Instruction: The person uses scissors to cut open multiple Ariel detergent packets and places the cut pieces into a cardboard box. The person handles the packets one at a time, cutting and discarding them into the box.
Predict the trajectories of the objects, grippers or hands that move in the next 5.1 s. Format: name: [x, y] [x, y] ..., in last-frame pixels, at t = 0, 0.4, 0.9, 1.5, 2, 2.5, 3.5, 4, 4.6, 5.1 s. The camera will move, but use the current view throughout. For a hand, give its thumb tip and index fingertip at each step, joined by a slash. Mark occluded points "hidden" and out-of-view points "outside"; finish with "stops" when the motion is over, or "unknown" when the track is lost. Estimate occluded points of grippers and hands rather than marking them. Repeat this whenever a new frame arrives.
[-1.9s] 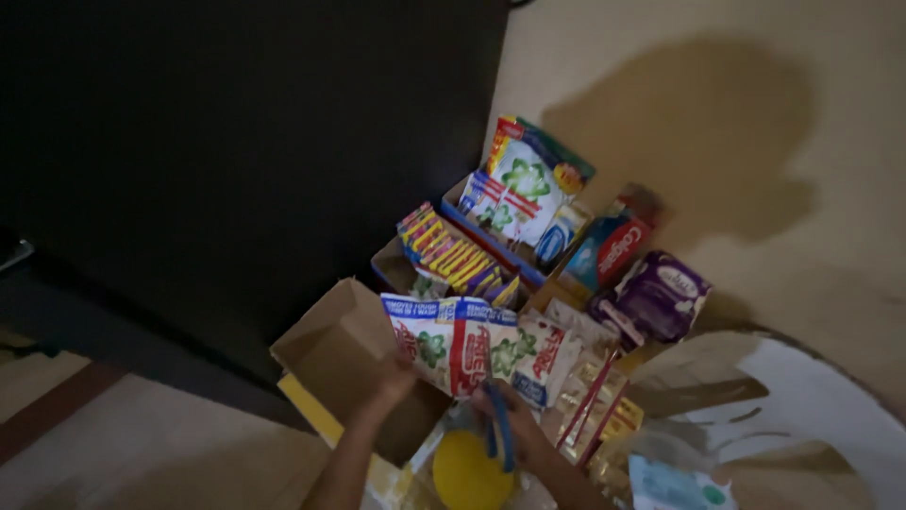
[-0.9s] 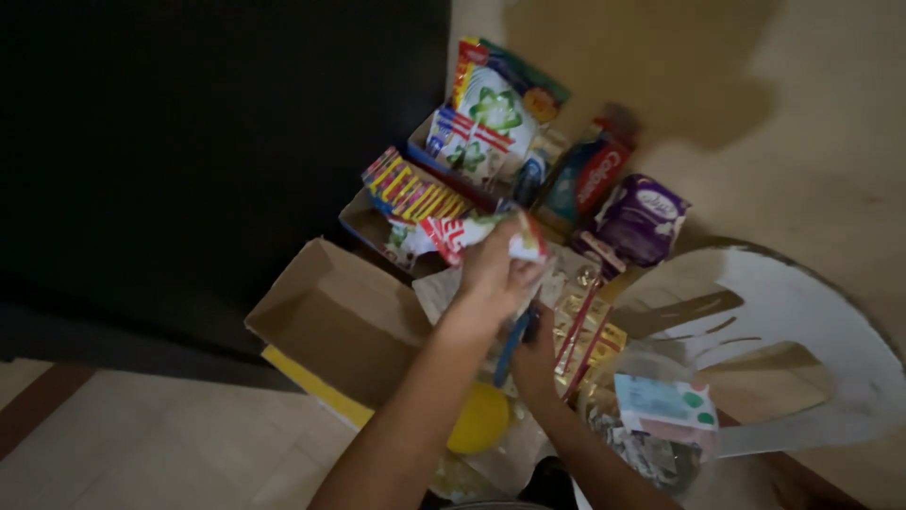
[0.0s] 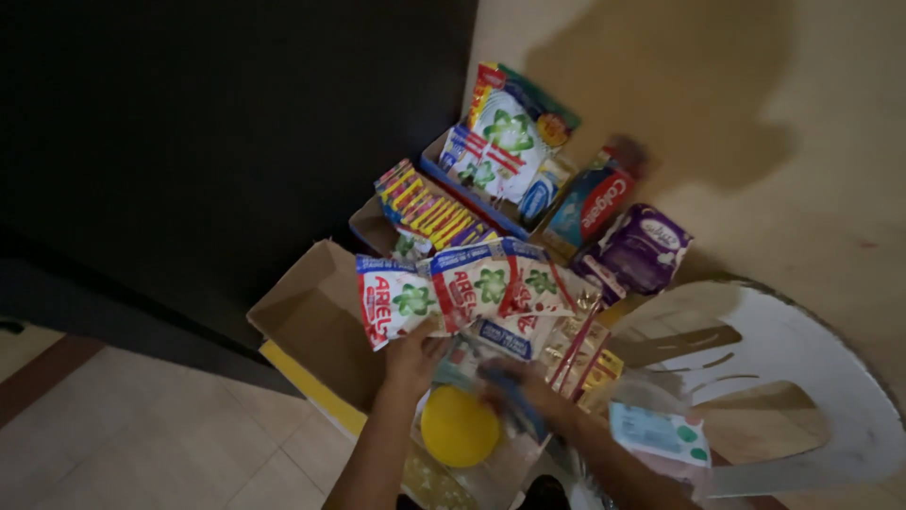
blue-handled scissors: [507, 394] [478, 420] [471, 395] [471, 385] [470, 380] [470, 383] [480, 364] [482, 362] [473, 355] [471, 356]
strip of Ariel detergent packets: [467, 289] [464, 293] [467, 293] [468, 294] [467, 293] [469, 295] [468, 298] [474, 298] [480, 307] [477, 310]
left hand: [429, 323]/[425, 319] [429, 326]/[424, 328] [433, 328]/[427, 326] [437, 326]/[428, 331] [436, 328]/[428, 335] [439, 329]/[429, 334] [437, 333]/[430, 341] [435, 262]/[430, 263] [430, 274]/[427, 284] [425, 277]/[427, 283]
right hand: [488, 386]/[482, 369] [469, 415]/[462, 424] [462, 374]/[452, 404] [459, 360]/[460, 379] [459, 358]/[464, 381] [454, 358]/[460, 382] [461, 339]/[467, 366] [466, 331]/[468, 365] [457, 329]/[462, 366] [456, 330]/[458, 370]

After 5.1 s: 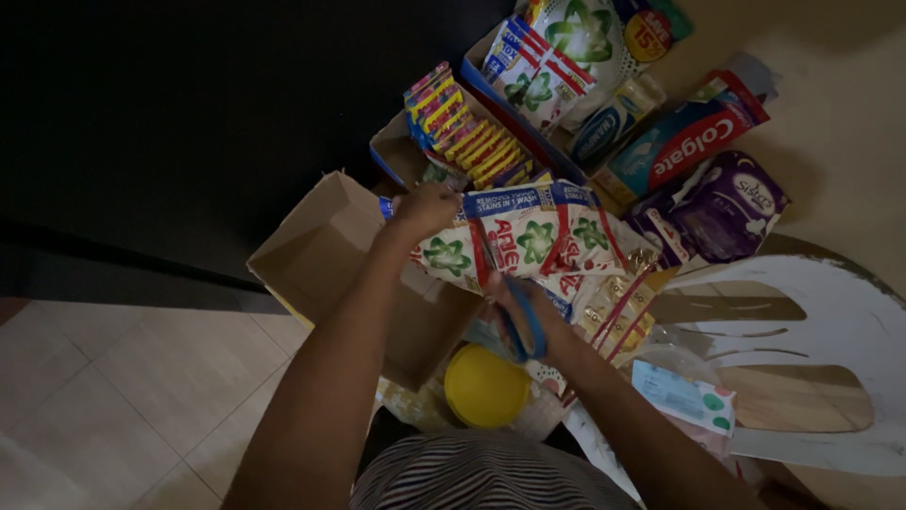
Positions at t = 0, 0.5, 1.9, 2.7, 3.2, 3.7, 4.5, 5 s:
blue-handled scissors: [510, 299] [510, 287] [566, 247] [498, 228] [498, 224] [517, 222] [517, 219] [515, 214]
strip of Ariel detergent packets: [512, 238] [513, 233] [580, 221] stops
Ariel sachet piece with blue edge: hidden hidden [482, 220] [438, 234] [436, 238] [450, 231] stops
left hand: [457, 199]/[457, 204] [454, 206]/[459, 209] [474, 162]/[472, 150] [428, 239]/[411, 225] [427, 237]/[411, 228] [437, 235]/[415, 231] [439, 229]/[400, 230] [427, 234]/[398, 238]
right hand: [494, 269]/[492, 312] [494, 256]/[495, 292] [549, 255]/[553, 222] [497, 238]/[503, 208] [495, 237]/[508, 208] [514, 233]/[519, 203] [511, 238]/[514, 203] [509, 234]/[507, 201]

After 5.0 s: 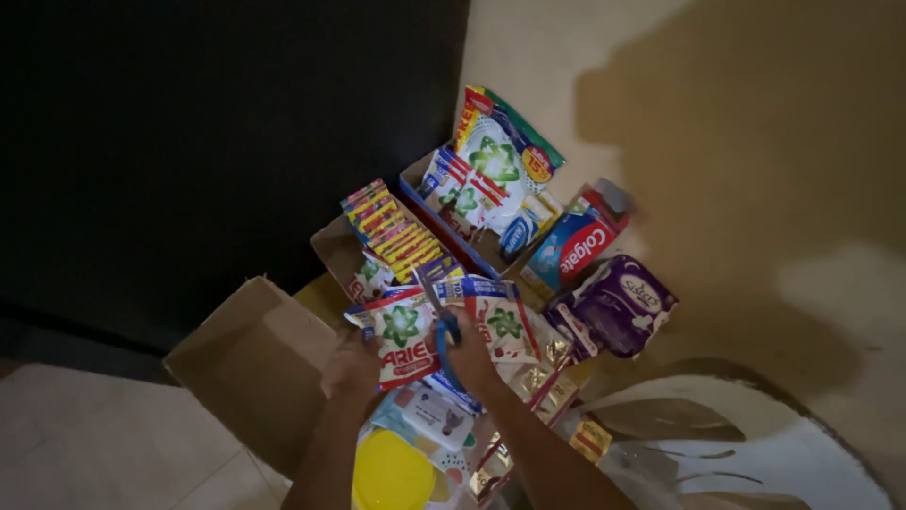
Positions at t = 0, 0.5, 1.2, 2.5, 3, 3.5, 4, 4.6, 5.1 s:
blue-handled scissors: [442, 320] [446, 324] [444, 321] [417, 313] [409, 320] [418, 326] [422, 326] [423, 323] [414, 313]
Ariel sachet piece with blue edge: [389, 337] [393, 334] [391, 334] [389, 348] [387, 356] [397, 362] [400, 355] [400, 346] [393, 336]
left hand: [369, 336]/[342, 341] [382, 336]/[368, 342] [381, 339]/[362, 342] [377, 352]/[364, 354] [372, 350]/[360, 368] [376, 353]/[368, 371] [385, 344]/[370, 362] [387, 342]/[373, 350] [370, 341]/[364, 343]
right hand: [437, 338]/[435, 309] [440, 335]/[439, 310] [439, 335]/[441, 309] [420, 331]/[416, 304] [410, 336]/[409, 310] [417, 336]/[417, 317] [421, 333]/[420, 317] [425, 333]/[424, 314] [413, 322]/[410, 302]

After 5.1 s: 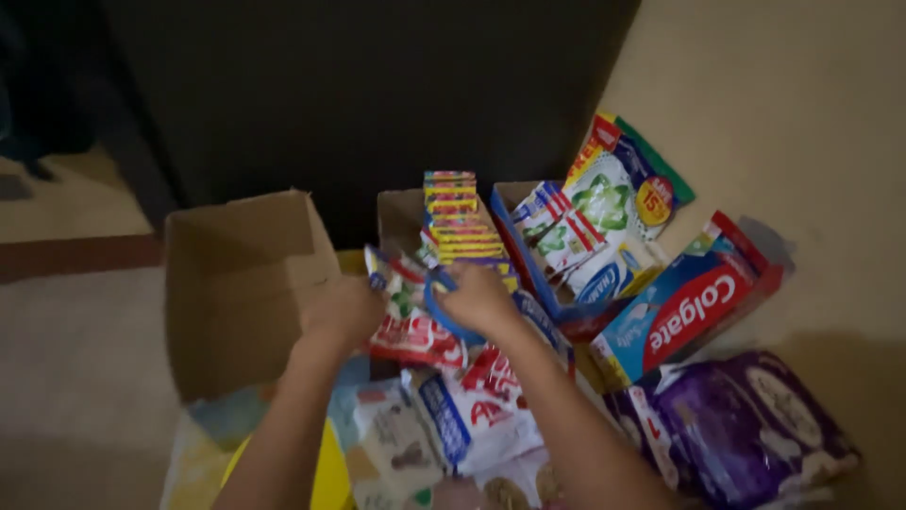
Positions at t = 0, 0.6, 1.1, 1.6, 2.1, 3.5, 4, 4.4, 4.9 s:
blue-handled scissors: [436, 290] [470, 299] [404, 405] [396, 431] [370, 410] [393, 346] [400, 376] [391, 402] [385, 395]
Ariel sachet piece with blue edge: [399, 309] [365, 273] [303, 303] [245, 293] [249, 301] [257, 307] [272, 301] stops
left hand: [371, 298]/[365, 307] [344, 263]/[337, 272] [334, 309]/[294, 298] [264, 302]/[233, 273] [275, 311]/[238, 286] [288, 318]/[272, 309] [307, 328]/[297, 310] [299, 319]/[281, 298] [299, 316]/[280, 289]
right hand: [428, 295]/[439, 282] [448, 279]/[443, 296] [379, 384]/[384, 403] [402, 385]/[371, 436] [338, 371]/[358, 421] [344, 345]/[378, 361] [373, 338]/[384, 409] [385, 349]/[379, 436] [385, 340]/[375, 419]

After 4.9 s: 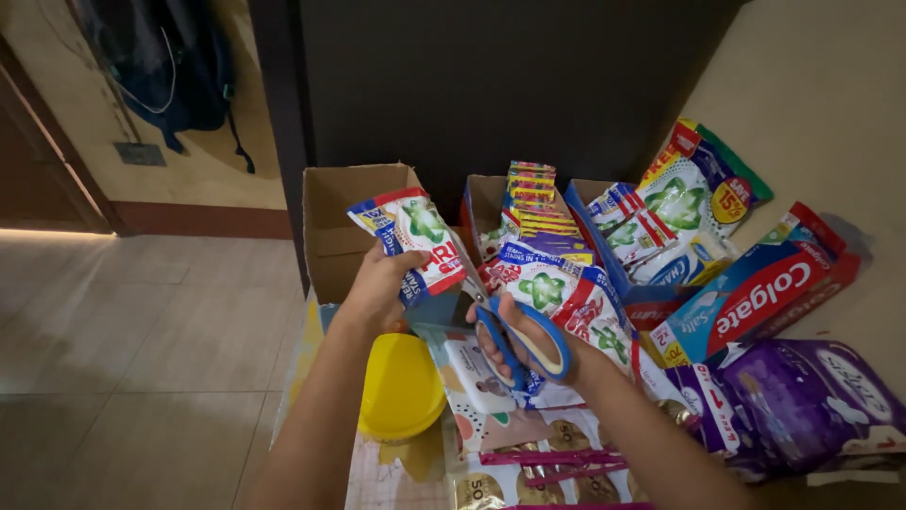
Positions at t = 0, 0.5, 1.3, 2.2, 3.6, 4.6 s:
blue-handled scissors: [501, 323] [497, 321] [532, 262] [572, 284] [555, 313] [557, 332]
Ariel sachet piece with blue edge: [408, 242] [411, 241] [445, 205] [457, 248] [445, 270] [457, 278]
left hand: [427, 260]/[411, 240] [429, 259]/[413, 239] [456, 209]/[447, 215] [465, 251]/[473, 259] [453, 275]/[463, 277] [458, 290]/[472, 291]
right hand: [510, 276]/[487, 344] [501, 274]/[484, 339] [545, 237]/[500, 284] [567, 244]/[538, 304] [548, 282]/[525, 331] [541, 315]/[552, 337]

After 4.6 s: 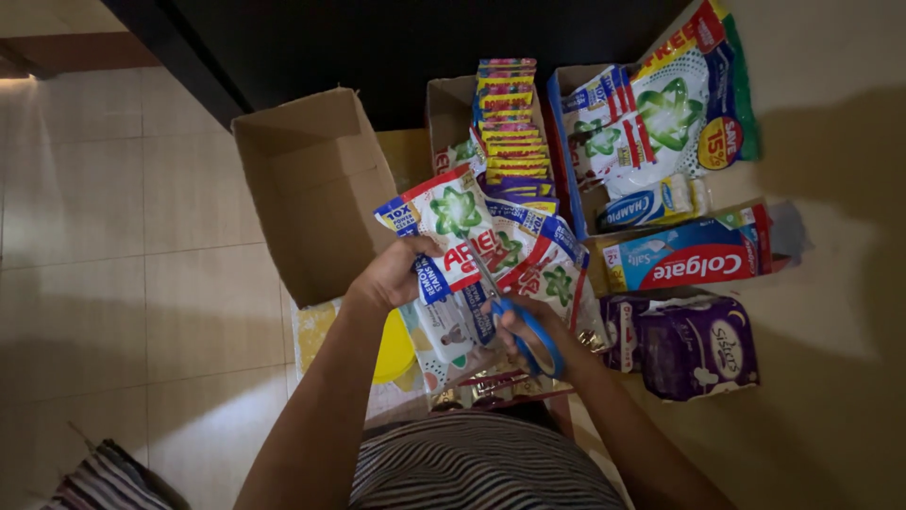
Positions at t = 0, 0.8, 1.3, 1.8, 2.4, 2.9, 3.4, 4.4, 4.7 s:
blue-handled scissors: [511, 317] [517, 319] [514, 305] [510, 296] [512, 296] [516, 296] [515, 302] [550, 252] [519, 241]
Ariel sachet piece with blue edge: [435, 235] [447, 257] [453, 270] [457, 278] [455, 277] [455, 278] [433, 271] [360, 243] [360, 243]
Ariel sachet piece with white back: hidden hidden hidden hidden [501, 242] [501, 242] [501, 242] [493, 220] [405, 172]
left hand: [436, 255]/[448, 241] [452, 270]/[463, 259] [460, 278]/[470, 268] [465, 284]/[475, 275] [464, 286]/[472, 279] [464, 285]/[474, 279] [438, 269]/[443, 269] [505, 229]/[465, 209] [414, 190]/[408, 184]
right hand: [501, 306]/[507, 316] [500, 310]/[503, 317] [502, 297]/[505, 324] [504, 283]/[505, 319] [505, 283]/[512, 317] [509, 279]/[513, 321] [508, 283]/[513, 323] [530, 235]/[537, 266] [496, 216]/[504, 256]

